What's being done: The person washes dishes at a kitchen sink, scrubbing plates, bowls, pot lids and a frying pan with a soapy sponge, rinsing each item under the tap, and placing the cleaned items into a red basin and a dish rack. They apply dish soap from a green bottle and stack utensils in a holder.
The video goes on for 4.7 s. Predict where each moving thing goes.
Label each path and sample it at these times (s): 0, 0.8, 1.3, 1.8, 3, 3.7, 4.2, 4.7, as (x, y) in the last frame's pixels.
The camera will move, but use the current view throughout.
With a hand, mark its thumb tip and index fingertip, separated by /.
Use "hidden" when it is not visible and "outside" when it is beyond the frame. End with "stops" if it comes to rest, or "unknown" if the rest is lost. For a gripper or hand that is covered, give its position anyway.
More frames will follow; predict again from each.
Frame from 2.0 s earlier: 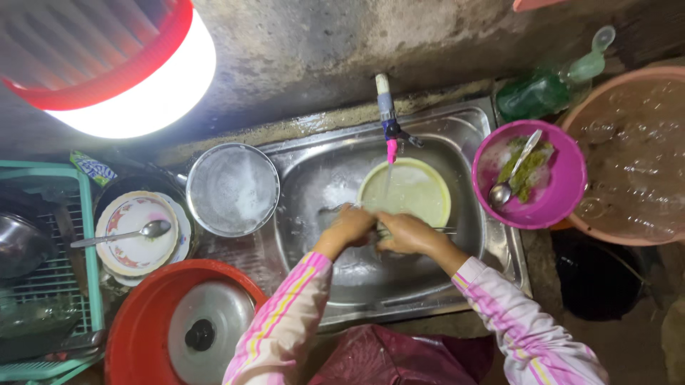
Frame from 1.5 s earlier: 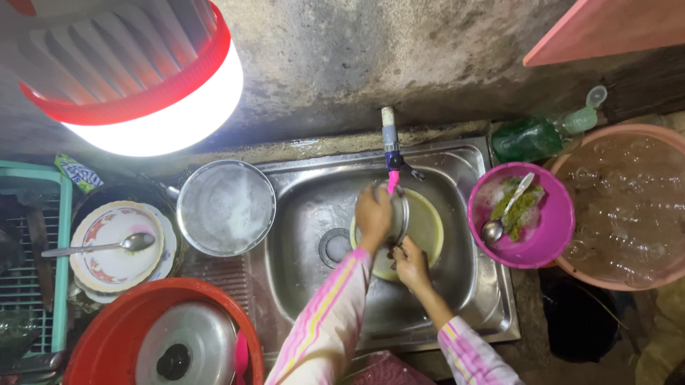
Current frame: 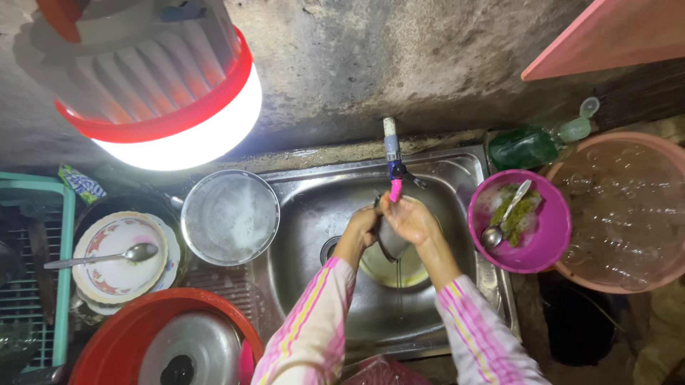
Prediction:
small mesh strainer with wire handle: (390, 230) (385, 208) (394, 208) (401, 217) (270, 268) (188, 335) (168, 350) (168, 350)
left hand: (387, 199)/(391, 198) (371, 194)/(365, 184) (407, 209)/(407, 190) (368, 195)/(376, 196) (236, 282)/(247, 263) (180, 357)/(184, 341) (234, 257)/(214, 260) (256, 235)/(254, 227)
right hand: (394, 194)/(384, 191) (406, 202)/(398, 194) (417, 209)/(404, 203) (441, 209)/(435, 206) (341, 279)/(335, 256) (249, 329)/(235, 309) (273, 319)/(263, 300) (345, 293)/(342, 279)

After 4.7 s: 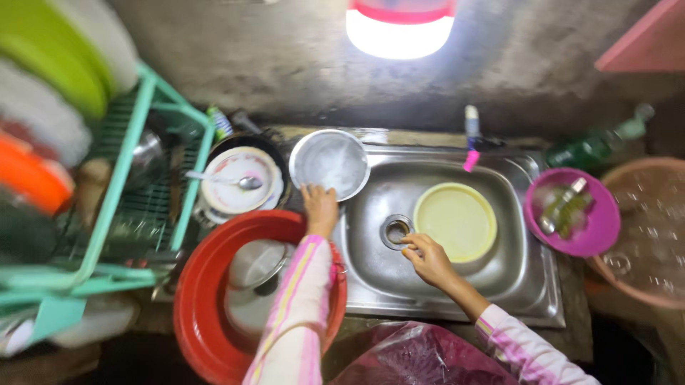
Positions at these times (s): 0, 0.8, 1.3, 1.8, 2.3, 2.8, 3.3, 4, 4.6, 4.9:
large round mesh sieve: (329, 165) (397, 237) (391, 231) (404, 212) (438, 211) (452, 196) (464, 197) (425, 198) (397, 244) (377, 243)
grey bowl: hidden (338, 171) (338, 171) (338, 171) (338, 171) (338, 171) (338, 171) (338, 171) (338, 171) (357, 178)
left hand: (332, 194)/(330, 189) (374, 229)/(374, 229) (373, 234)/(374, 228) (384, 216)/(388, 211) (397, 206)/(402, 208) (464, 183)/(464, 173) (457, 189)/(450, 176) (394, 214)/(383, 200) (374, 240)/(380, 222) (344, 251)/(354, 223)
right hand: (404, 252)/(403, 241) (463, 212)/(458, 213) (424, 212)/(421, 209) (465, 162)/(469, 152) (468, 199)/(460, 199) (462, 203)/(455, 195) (473, 214)/(470, 205) (445, 199)/(438, 184) (372, 177)/(384, 172) (381, 188)/(381, 169)

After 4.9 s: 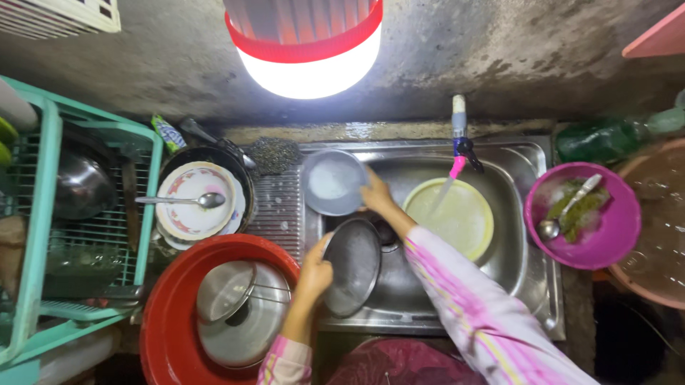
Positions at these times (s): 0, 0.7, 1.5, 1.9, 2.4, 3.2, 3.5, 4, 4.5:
large round mesh sieve: (351, 266) (325, 233) (361, 250) (361, 235) (355, 216) (351, 197) (352, 197) (357, 197) (349, 202)
grey bowl: (334, 182) (434, 219) (442, 199) (428, 203) (450, 199) (433, 185) (435, 188) (437, 192) (421, 207)
left hand: (323, 265)/(333, 233) (307, 241)/(301, 204) (337, 231)/(334, 226) (333, 248)/(342, 238) (350, 213)/(351, 209) (344, 191)/(341, 171) (346, 189)/(345, 173) (349, 188)/(350, 172) (343, 195)/(340, 178)
right hand: (364, 188)/(363, 165) (428, 235)/(428, 218) (455, 206)/(461, 188) (456, 193)/(446, 165) (466, 205)/(467, 199) (443, 195)/(448, 179) (442, 199)/(449, 182) (446, 204)/(453, 190) (438, 220)/(441, 200)

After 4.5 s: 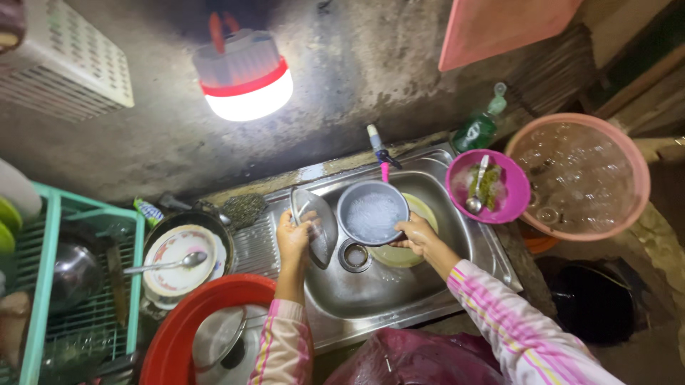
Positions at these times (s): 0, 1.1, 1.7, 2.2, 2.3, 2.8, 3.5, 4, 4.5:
large round mesh sieve: (316, 227) (315, 230) (324, 223) (326, 228) (328, 237) (355, 249) (306, 239) (321, 233) (307, 222)
grey bowl: (372, 213) (390, 206) (386, 202) (382, 202) (379, 204) (362, 200) (420, 235) (382, 219) (415, 193)
left hand: (309, 222)/(303, 209) (308, 220)/(308, 217) (314, 212)/(313, 211) (316, 221)/(313, 213) (320, 227)/(320, 217) (359, 214)/(358, 209) (297, 242)/(298, 236) (306, 237)/(308, 230) (295, 229)/(296, 223)
right hand: (393, 225)/(391, 210) (402, 213)/(402, 205) (404, 208)/(403, 202) (396, 213)/(396, 204) (387, 219)/(387, 211) (349, 192)/(342, 180) (430, 234)/(433, 229) (399, 208)/(381, 197) (402, 164)/(396, 161)

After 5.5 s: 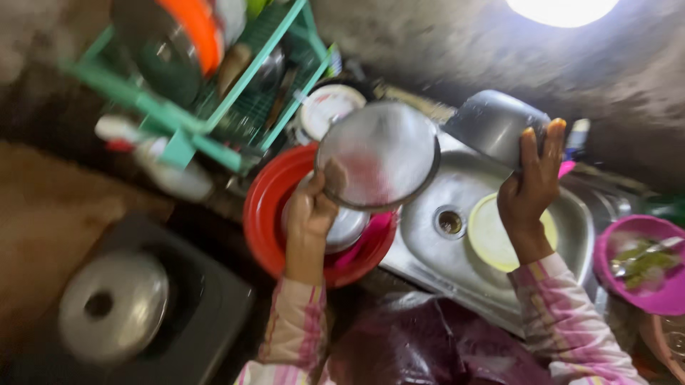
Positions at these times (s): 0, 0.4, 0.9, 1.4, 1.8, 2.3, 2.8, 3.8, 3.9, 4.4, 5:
small mesh strainer with wire handle: (321, 186) (321, 186) (321, 186) (321, 186) (321, 186) (320, 199) (313, 193) (435, 188) (480, 171) hidden hidden
large round mesh sieve: (378, 155) (311, 163) (307, 168) (307, 185) (297, 182) (312, 206) (303, 211) (304, 194) stops
grey bowl: (499, 128) (353, 198) (311, 235) hidden hidden hidden hidden hidden hidden hidden hidden
left hand: (317, 174)/(326, 164) (263, 194)/(266, 181) (266, 202)/(271, 190) (278, 216)/(280, 206) (272, 216)/(272, 205) (299, 232)/(287, 229) (341, 228)/(321, 195) (387, 196)/(395, 170) (418, 186)/(426, 148) outside unknown
right hand: (524, 172)/(522, 132) (382, 200)/(360, 188) (321, 247)/(302, 237) (386, 195)/(378, 176) (373, 199)/(367, 183) (366, 235)/(358, 215) (368, 220)/(349, 210) (477, 256)/(486, 233) (502, 252)/(524, 228) outside unknown

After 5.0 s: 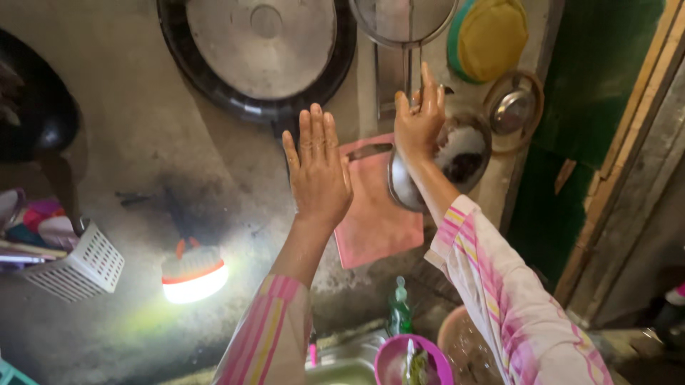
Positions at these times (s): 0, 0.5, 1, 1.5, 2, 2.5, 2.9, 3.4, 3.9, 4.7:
small mesh strainer with wire handle: (404, 11) outside (401, 22) hidden hidden hidden hidden hidden hidden hidden
long metal utensil: outside outside outside outside outside outside outside outside outside (207, 372)
left hand: (346, 159)/(325, 114) (321, 175)/(299, 134) (325, 191)/(304, 155) (314, 242)/(285, 206) outside outside outside outside outside outside
right hand: (401, 95)/(426, 60) (384, 41)/(406, 6) (389, 47)/(412, 14) (383, 164)/(396, 145) outside/(347, 357) (412, 378)/(415, 372) (391, 370)/(394, 359) outside outside (263, 381)/(264, 381)

